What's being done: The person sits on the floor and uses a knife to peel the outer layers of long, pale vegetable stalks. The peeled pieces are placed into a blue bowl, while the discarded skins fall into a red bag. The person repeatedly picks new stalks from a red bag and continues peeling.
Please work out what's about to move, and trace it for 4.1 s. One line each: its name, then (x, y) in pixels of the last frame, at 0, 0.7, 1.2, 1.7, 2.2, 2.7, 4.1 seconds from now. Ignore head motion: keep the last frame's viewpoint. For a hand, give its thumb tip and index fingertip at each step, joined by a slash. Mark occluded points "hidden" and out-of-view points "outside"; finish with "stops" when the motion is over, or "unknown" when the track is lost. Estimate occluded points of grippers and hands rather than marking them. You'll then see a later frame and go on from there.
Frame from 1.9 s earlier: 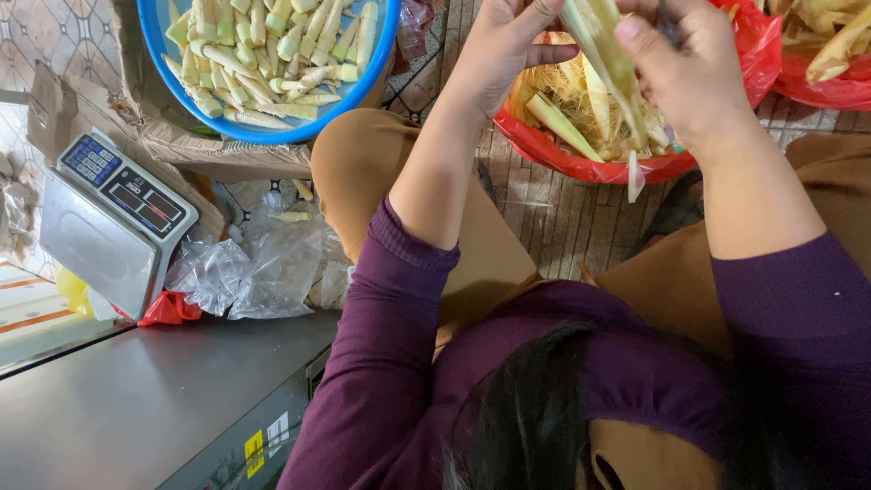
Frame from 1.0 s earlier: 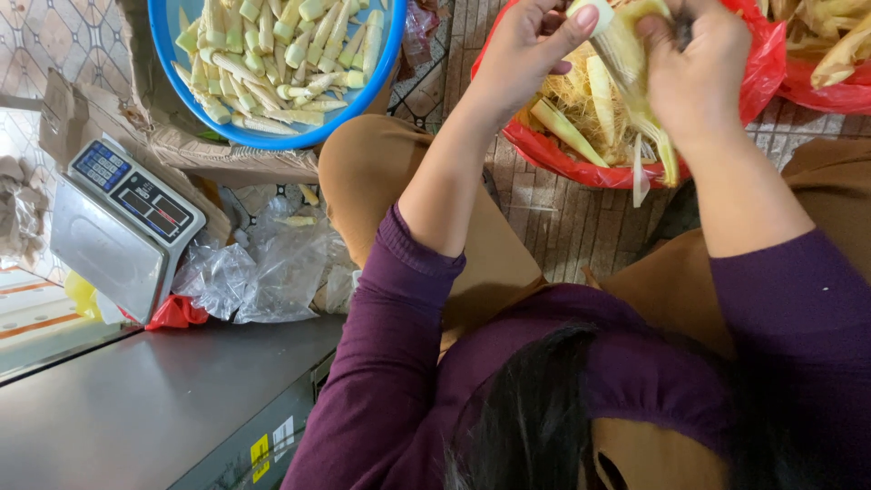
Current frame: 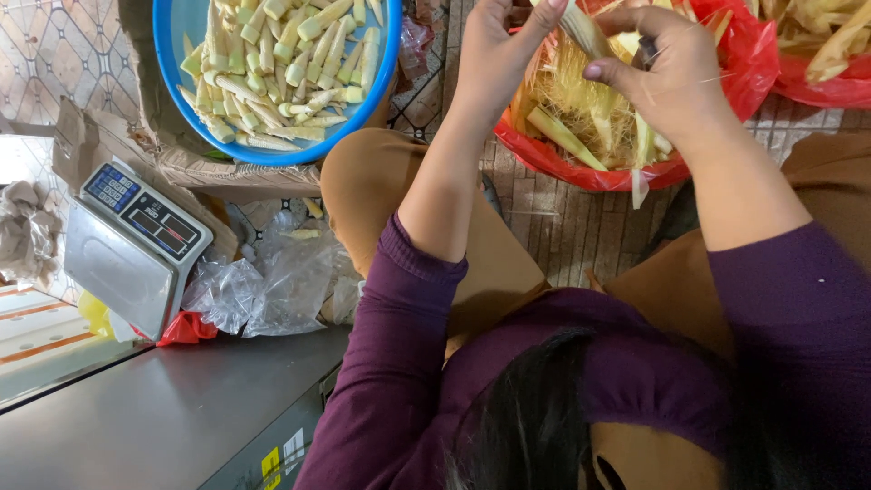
baby corn ear: (585, 33) (580, 56) (602, 62) (589, 49) (580, 34) (543, 5) (588, 13)
small knife with green handle: (648, 49) (682, 36) (647, 88) (666, 32) (651, 84) (679, 27) (670, 19)
left hand: (559, 2)/outside (553, 11)/outside (571, 10)/(607, 4) (555, 4)/outside outside outside outside/(542, 3)
right hand: (586, 65)/(598, 26) (645, 39)/(650, 19) (614, 32)/(596, 39) (624, 37)/(629, 33) (609, 53)/(606, 61) (637, 33)/(637, 9) (646, 27)/(651, 39)

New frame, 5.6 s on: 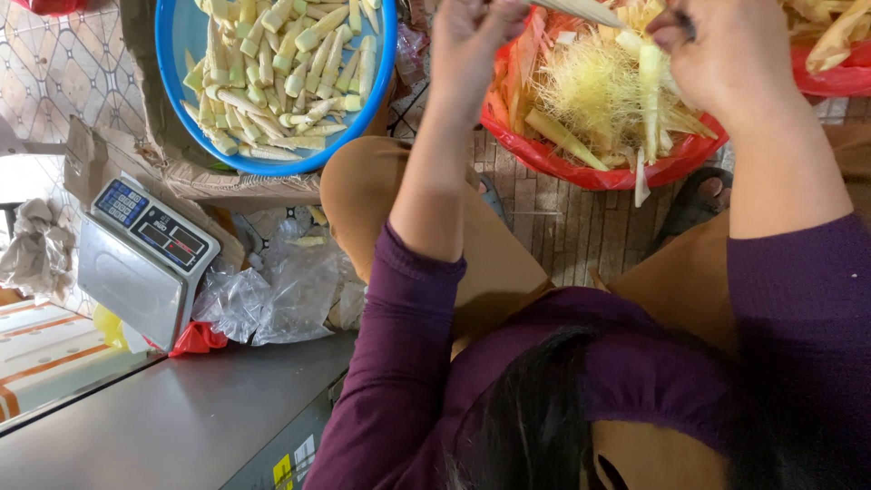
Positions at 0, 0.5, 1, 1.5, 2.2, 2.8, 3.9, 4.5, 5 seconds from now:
baby corn ear: (578, 8) (567, 21) (552, 15) (564, 35) (596, 32) (584, 51) (596, 69) (598, 69) (556, 31)
small knife with green handle: (685, 24) (686, 21) (671, 29) (650, 68) (662, 56) (719, 6) (687, 62) (722, 56) (674, 16)
left hand: outside (512, 1)/outside outside outside outside/(570, 6) (565, 17)/outside (624, 66)/(631, 44) (596, 36)/(616, 36) outside
right hand: (661, 34)/(657, 22) (630, 33)/(632, 12) (649, 64)/(659, 25) (598, 72)/(601, 90) (601, 47)/(599, 20) outside/(678, 15) (648, 11)/(667, 19) outside (646, 43)/(667, 9)

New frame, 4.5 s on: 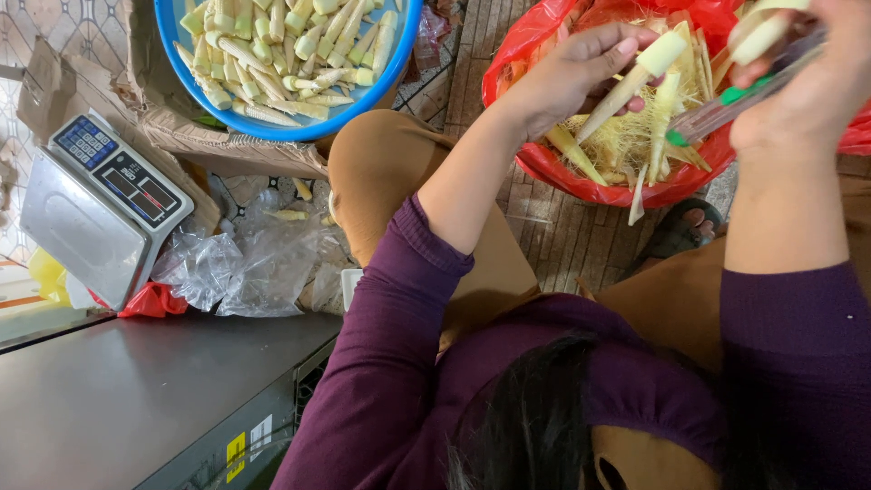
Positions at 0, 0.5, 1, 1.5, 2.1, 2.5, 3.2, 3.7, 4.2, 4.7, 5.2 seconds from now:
baby corn ear: (629, 84) (586, 42) outside hidden hidden hidden hidden hidden hidden hidden hidden
small knife with green handle: (746, 93) (700, 48) (707, 72) (713, 102) outside hidden hidden outside (720, 103) (652, 106) (649, 119)
baby corn ear in yellow-green husk: hidden hidden hidden hidden hidden hidden hidden outside (650, 92) (593, 87) (586, 120)
left hand: (635, 51)/(651, 55) (574, 2)/(616, 15) outside outside (491, 121)/(497, 75) (528, 69)/(532, 40) (552, 70)/(546, 58) (574, 63)/(575, 62) (658, 47)/(674, 98) (593, 96)/(599, 95) (607, 94)/(610, 89)
right hand: outside/(795, 23) (668, 69)/(694, 41) (690, 84)/(705, 74) (732, 74)/(727, 50) outside outside/(854, 11) outside outside (701, 58)/(684, 52) (658, 114)/(669, 60) (654, 106)/(657, 41)

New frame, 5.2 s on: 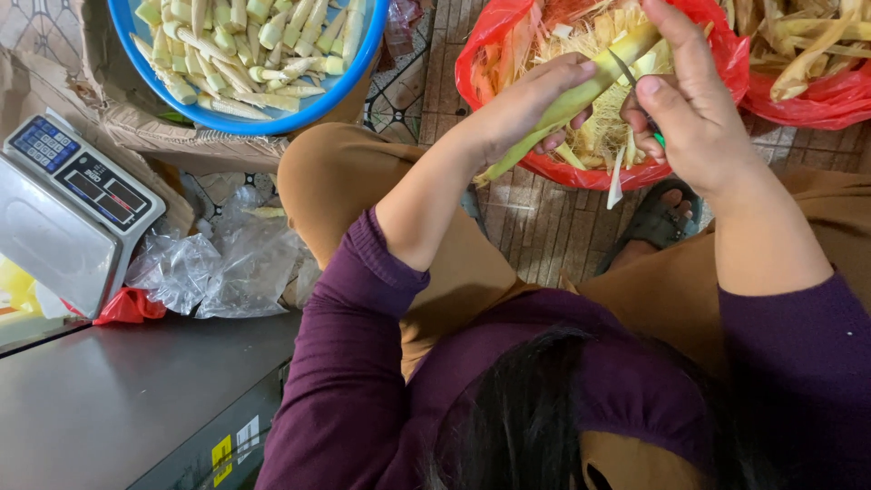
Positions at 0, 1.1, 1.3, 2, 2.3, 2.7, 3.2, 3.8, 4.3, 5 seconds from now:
small knife with green handle: (640, 98) (621, 76) (620, 70) (646, 107) (646, 124) (660, 126) (716, 110) (673, 81) (625, 48) (624, 51)
baby corn ear in yellow-green husk: (572, 101) (583, 74) (587, 67) (559, 89) (579, 99) (607, 64) (599, 62) (548, 55) (589, 37) (576, 39)
left hand: (594, 70)/(596, 66) (603, 81)/(582, 80) (600, 74)/(592, 67) (583, 47)/(589, 17) (615, 83)/(610, 55) (615, 92)/(598, 50) (595, 80)/(591, 48) (522, 6)/(531, 4) (593, 38)/(603, 47) (593, 41)/(602, 30)
right hand: (644, 83)/(647, 9) (619, 60)/(620, 41) (620, 61)/(619, 37) (630, 29)/(629, 37) (635, 28)/(654, 39) (669, 39)/(680, 43) (775, 16)/(756, 31) (657, 19)/(671, 7) (629, 53)/outside (625, 55)/outside

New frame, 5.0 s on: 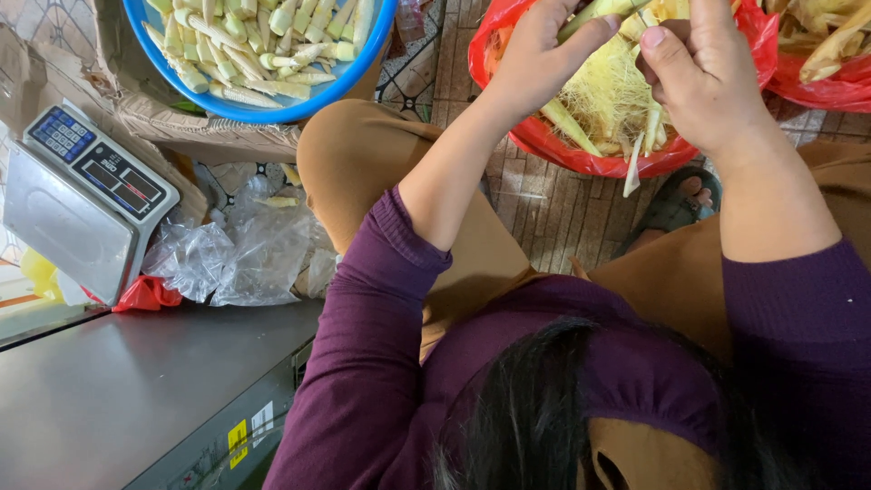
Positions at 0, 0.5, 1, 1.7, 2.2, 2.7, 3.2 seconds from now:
baby corn ear in yellow-green husk: (596, 16) (593, 19) (614, 14) (622, 13) (594, 18) (590, 20) (629, 16)
left hand: (615, 17)/(624, 6) (620, 19)/outside (617, 10)/(607, 30) unknown
right hand: (649, 31)/outside (650, 23)/outside (655, 22)/outside (670, 14)/(674, 3) (670, 13)/(669, 11) (670, 15)/(678, 29) (673, 13)/outside

